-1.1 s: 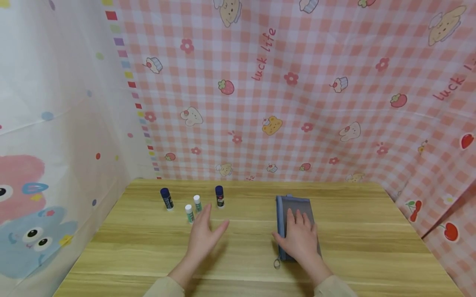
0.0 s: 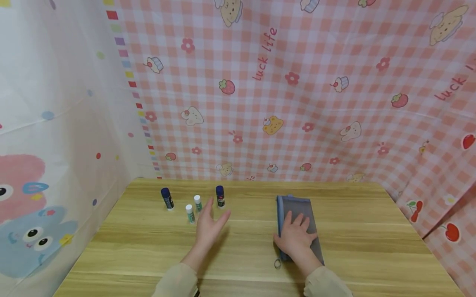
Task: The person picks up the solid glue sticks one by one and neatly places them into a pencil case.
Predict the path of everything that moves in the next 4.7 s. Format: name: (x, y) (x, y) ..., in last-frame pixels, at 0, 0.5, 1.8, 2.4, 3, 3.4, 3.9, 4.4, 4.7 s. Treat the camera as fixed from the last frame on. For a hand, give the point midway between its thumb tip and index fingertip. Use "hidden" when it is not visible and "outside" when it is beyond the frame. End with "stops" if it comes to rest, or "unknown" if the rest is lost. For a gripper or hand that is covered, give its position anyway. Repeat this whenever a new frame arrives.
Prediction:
dark blue glue stick: (220, 196) (220, 196) (220, 196) (220, 196) (221, 196) (223, 197) (227, 201) (238, 207) (245, 210)
left hand: (220, 202) (221, 199) (220, 194) (218, 191) (220, 191) (222, 192) (227, 196) (236, 199) (242, 201)

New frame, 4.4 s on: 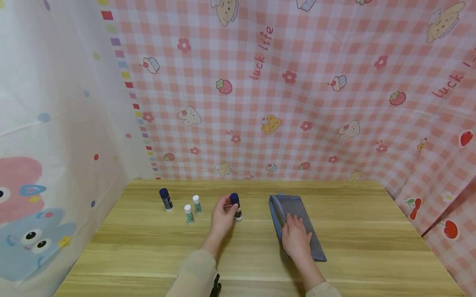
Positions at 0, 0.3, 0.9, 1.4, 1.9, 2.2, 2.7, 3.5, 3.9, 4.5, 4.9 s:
dark blue glue stick: (237, 207) (244, 210) (259, 214) (267, 219) (272, 223) (274, 223) (276, 225) hidden hidden hidden hidden
left hand: (235, 199) (241, 200) (255, 203) (264, 206) (268, 210) (270, 210) (273, 212) (274, 212) (272, 211) (266, 210) (259, 208)

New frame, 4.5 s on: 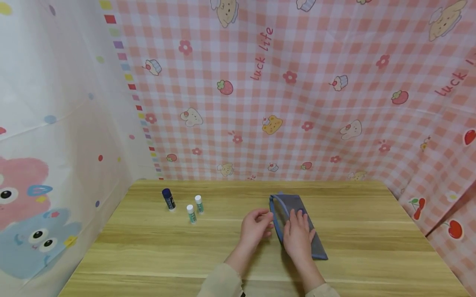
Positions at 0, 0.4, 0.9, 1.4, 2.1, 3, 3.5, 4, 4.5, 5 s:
left hand: (268, 210) (261, 208) (251, 201) (242, 199) (222, 198) (190, 203) (178, 201) (169, 199) (164, 197) (167, 195)

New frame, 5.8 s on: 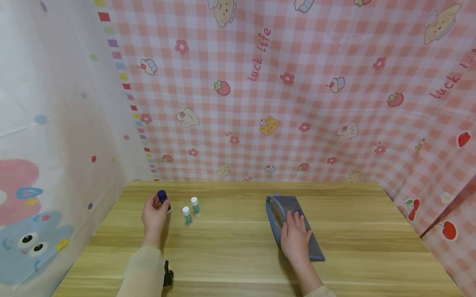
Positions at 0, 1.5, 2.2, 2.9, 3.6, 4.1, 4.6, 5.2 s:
dark blue glue stick: (164, 201) (164, 208) (164, 210) (175, 214) (198, 217) (217, 218) (235, 219) (253, 222)
left hand: (165, 196) (166, 200) (166, 201) (176, 204) (199, 207) (217, 208) (234, 208) (252, 212)

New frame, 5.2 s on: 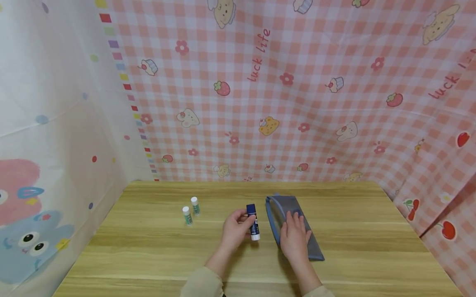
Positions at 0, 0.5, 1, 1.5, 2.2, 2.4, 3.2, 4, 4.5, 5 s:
dark blue glue stick: (253, 222) (266, 224) (273, 225) (274, 225) hidden hidden hidden hidden hidden hidden
left hand: (251, 212) (265, 214) (270, 214) (272, 215) (272, 217) (272, 217) (258, 221) (232, 219) (211, 217) (193, 216)

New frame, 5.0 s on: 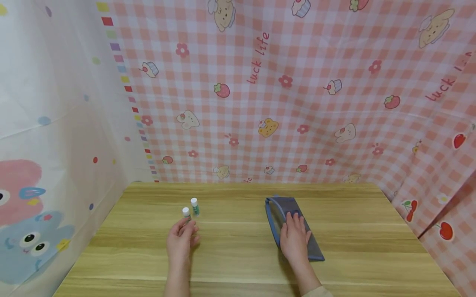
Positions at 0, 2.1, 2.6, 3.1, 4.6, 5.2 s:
green glue stick with white cap: (187, 216) (187, 216) (187, 217) (190, 218) (221, 220) (234, 222)
left hand: (192, 217) (190, 209) (190, 211) (192, 213) (221, 211) (233, 213)

